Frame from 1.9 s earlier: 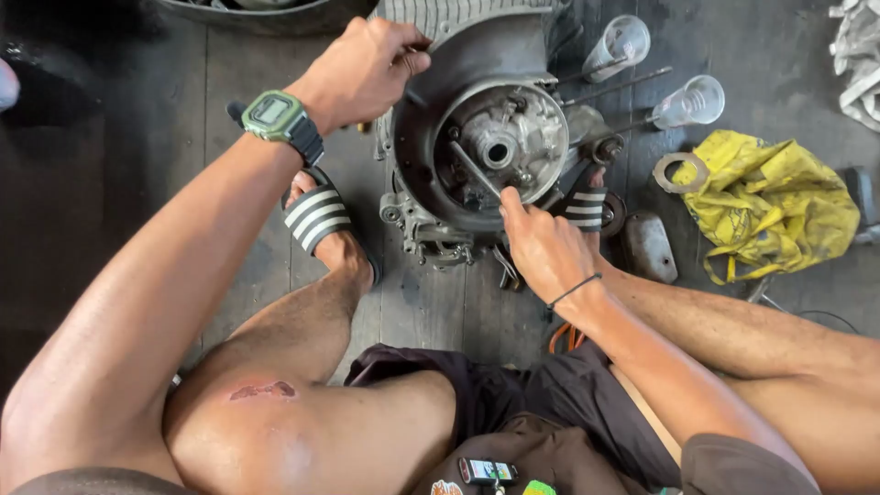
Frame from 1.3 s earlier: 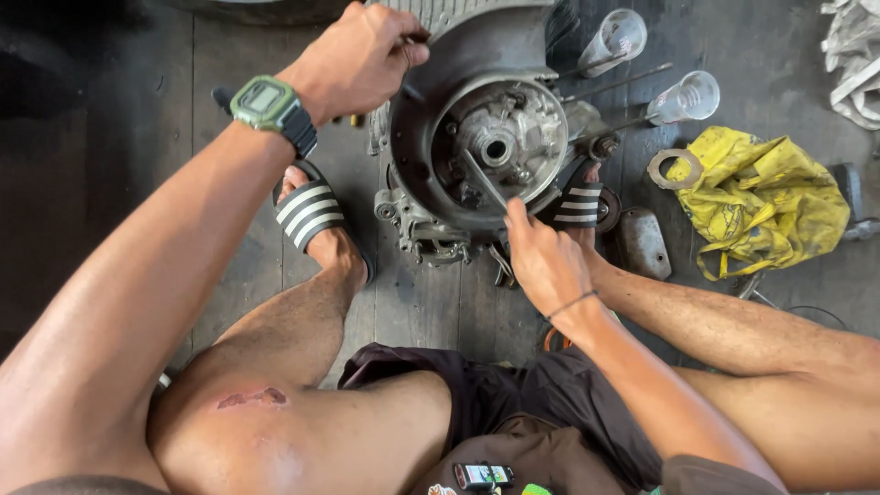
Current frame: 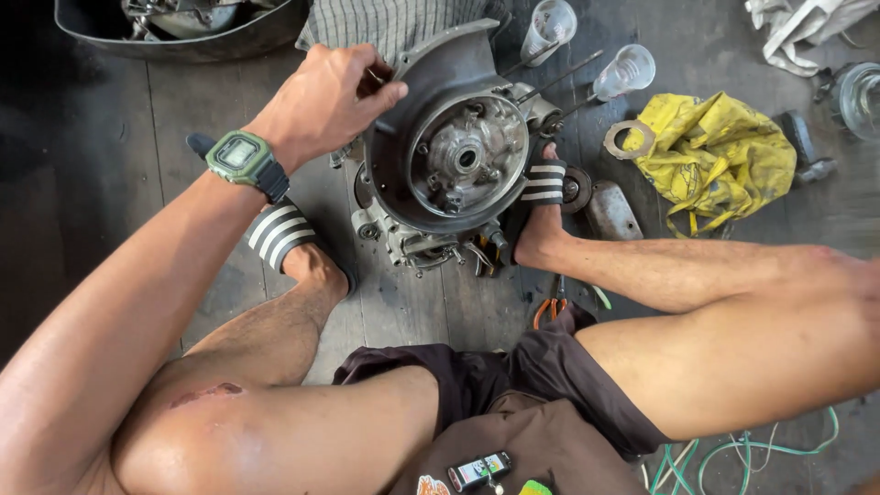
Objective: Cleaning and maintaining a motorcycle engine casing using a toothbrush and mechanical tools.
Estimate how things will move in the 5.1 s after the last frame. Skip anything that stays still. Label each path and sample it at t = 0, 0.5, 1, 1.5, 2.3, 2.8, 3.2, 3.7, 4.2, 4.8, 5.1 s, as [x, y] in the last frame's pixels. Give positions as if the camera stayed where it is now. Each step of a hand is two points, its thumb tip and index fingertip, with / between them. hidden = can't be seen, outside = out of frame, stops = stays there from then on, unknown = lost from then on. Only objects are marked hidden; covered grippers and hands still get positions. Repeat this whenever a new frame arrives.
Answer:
silver metal engine casing: [448, 157] [464, 211] [448, 192] [441, 202] [441, 204] [434, 213] [434, 214] [428, 209] [432, 215] stops
curved-handle wire brush: [529, 197] [576, 193] [615, 190] [529, 183] [514, 215] [511, 198] [502, 216] [499, 193] [482, 209] stops
left hand: [392, 90]/[378, 84] [474, 175]/[456, 144] [461, 233]/[460, 231] [446, 256]/[450, 242] [440, 273]/[445, 245] [422, 323]/[458, 225] [424, 324]/[451, 218] [456, 324]/[476, 219] [478, 317]/[487, 239] [481, 316]/[491, 245] [486, 310]/[494, 247]

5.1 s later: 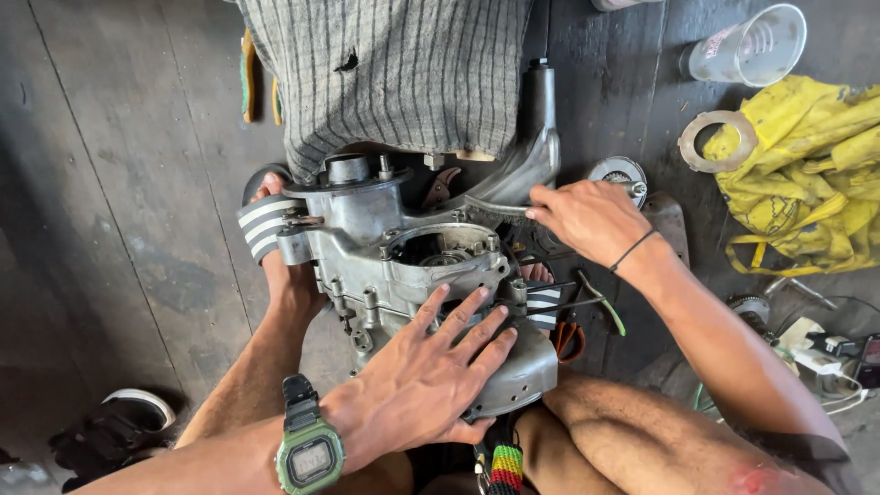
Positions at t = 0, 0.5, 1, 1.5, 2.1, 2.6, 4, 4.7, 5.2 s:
silver metal engine casing: [424, 272] [422, 271] [425, 276] [429, 272] [426, 266] [430, 264] [417, 278] [415, 305] [429, 302]
curved-handle wire brush: [502, 208] [480, 207] [526, 190] [533, 187] [569, 170] [558, 161] [550, 91] [540, 143] [542, 135]
left hand: [486, 432]/[503, 332] [482, 438]/[502, 334] [495, 435]/[504, 330] [493, 428]/[503, 327] [489, 428]/[505, 325] [489, 426]/[506, 321] [494, 418]/[506, 318] [495, 382]/[495, 303] [510, 385]/[483, 297]
right hand: [533, 215]/[552, 213] [520, 219]/[533, 218] [558, 211]/[563, 211] [563, 210]/[568, 217] [600, 189]/[599, 179] [595, 182]/[599, 173] [570, 127]/[572, 120] [566, 175]/[567, 152] [559, 176]/[562, 154]

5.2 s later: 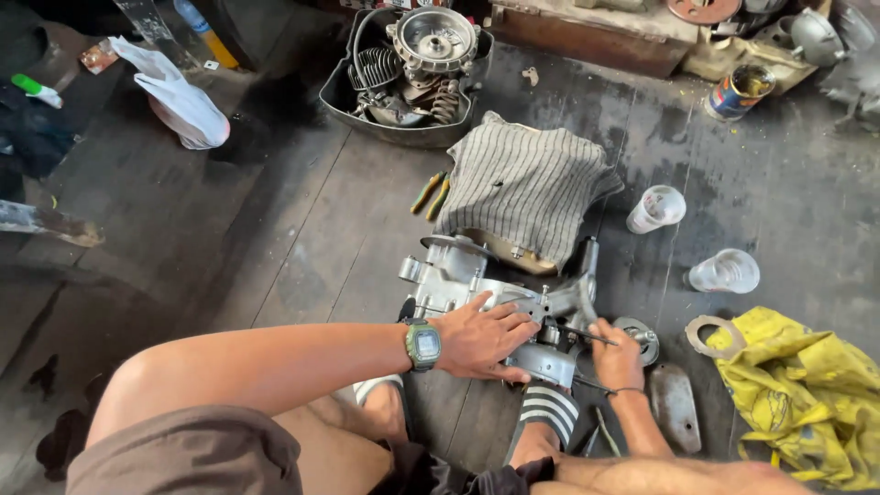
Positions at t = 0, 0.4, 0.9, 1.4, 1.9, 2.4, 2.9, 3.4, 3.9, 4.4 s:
silver metal engine casing: [502, 305] [502, 307] [486, 317] [473, 318] [472, 313] [491, 318] [497, 321] [468, 321] [458, 317] [453, 314]
curved-handle wire brush: [586, 305] [589, 323] [595, 325] [604, 311] [597, 300] [701, 332] [685, 255] [465, 299] [448, 282] [436, 298]
left hand: [528, 380]/[529, 328] [515, 369]/[521, 320] [505, 357]/[507, 339] [479, 353]/[477, 333] [493, 354]/[484, 345] [508, 391]/[502, 376] [516, 393]/[514, 381] [504, 377]/[501, 373] [490, 374]/[491, 356] [490, 369]/[488, 348]
right hand: [590, 335]/[595, 326] [603, 350]/[606, 336] [614, 351]/[617, 336] [615, 339]/[622, 328] [606, 328]/[615, 318] [711, 359]/[726, 355] [741, 296]/[702, 252] [509, 309]/[493, 309] [478, 275]/[484, 271] [469, 285]/[469, 284]

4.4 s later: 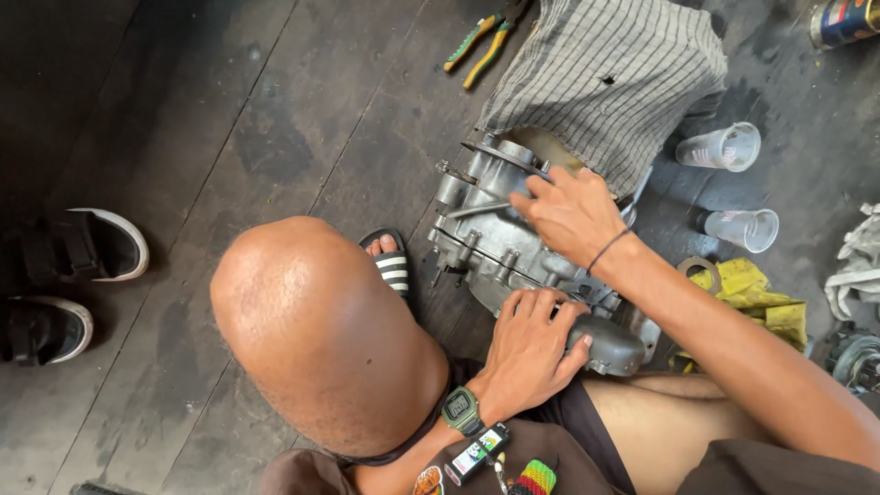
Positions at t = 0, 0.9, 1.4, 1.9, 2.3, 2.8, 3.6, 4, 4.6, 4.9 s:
curved-handle wire brush: [483, 209] [468, 220] [468, 223] [472, 213] [464, 232] [463, 231] [512, 188] [497, 224] [503, 232] [568, 250]
right hand: [535, 206]/[534, 203] [507, 192]/[491, 192] [496, 179]/[497, 183] [511, 168]/[499, 174] [504, 205]/[494, 202] [499, 203]/[491, 200] [566, 185]/[561, 188] [547, 229]/[540, 222] [558, 246]/[548, 247] [622, 276]/[614, 265]

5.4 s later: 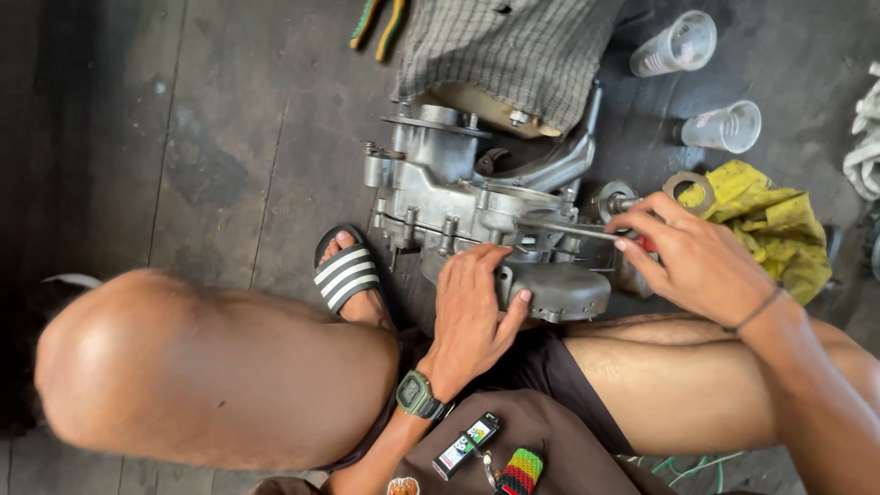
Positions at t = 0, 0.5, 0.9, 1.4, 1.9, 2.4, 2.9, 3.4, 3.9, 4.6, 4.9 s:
silver metal engine casing: [488, 220] [502, 207] [506, 199] [500, 207] [502, 208] [495, 210] [500, 204] [492, 204] stops
curved-handle wire brush: [571, 230] [574, 211] [551, 204] [527, 183] [573, 180] [560, 197] [545, 212] [569, 198] [584, 187] [541, 188] [546, 177]
left hand: [525, 291]/[505, 248] [523, 282]/[508, 247] [510, 279]/[495, 235] [505, 277]/[481, 233] [497, 277]/[483, 237] [478, 300]/[458, 222] [471, 303]/[451, 240] [461, 292]/[443, 238] [459, 289]/[442, 240] [456, 297]/[442, 237] [457, 298]/[442, 237]
right hand: [628, 248]/[619, 231] [619, 212]/[643, 204] [582, 208]/[613, 197] [578, 195]/[607, 172] [630, 212]/[637, 190] [611, 206]/[633, 197] [597, 185]/[614, 199] [624, 154]/[653, 164] [642, 150]/[674, 164] [586, 167]/[607, 176] [602, 157]/[618, 169]

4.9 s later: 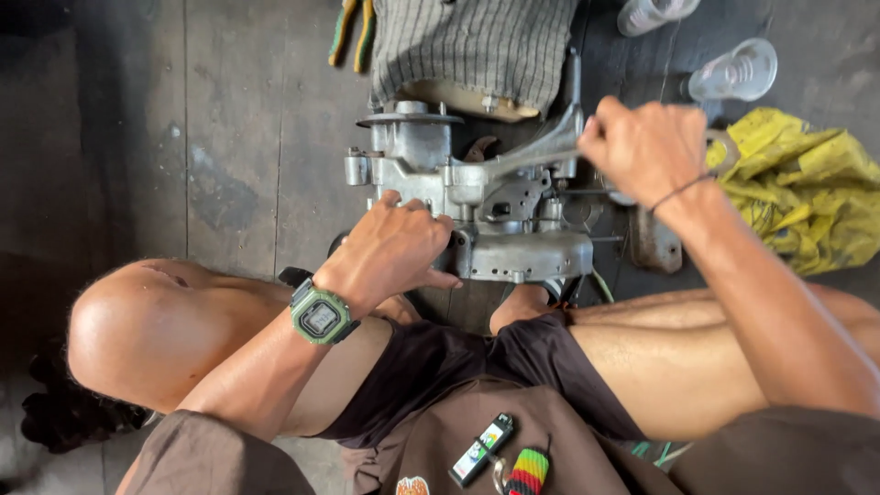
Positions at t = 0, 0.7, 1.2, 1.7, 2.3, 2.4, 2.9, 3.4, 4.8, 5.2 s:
silver metal engine casing: [472, 193] [479, 198] [471, 199] [472, 197] [467, 196] [468, 197] [472, 195] [471, 193] [498, 211] [505, 215]
curved-handle wire brush: [536, 158] [552, 159] [511, 167] [459, 191] [434, 191] [438, 188] [463, 187] [481, 199] [667, 232] [626, 254]
left hand: [448, 290]/[429, 232] [463, 290]/[424, 244] [465, 297]/[422, 248] [459, 290]/[424, 251] [472, 284]/[437, 248] [475, 285]/[440, 245] [477, 283]/[438, 248] [476, 281]/[442, 251] [459, 262]/[420, 241] [453, 229]/[436, 231]
right hand: [591, 129]/[614, 137] [607, 175]/[643, 175] [570, 172]/[578, 182] [503, 191]/[517, 199] [473, 175]/[486, 186] [475, 172]/[497, 171] [502, 181]/[533, 181] [527, 192]/[558, 199] [689, 261]/[683, 268] [630, 291]/[634, 285]

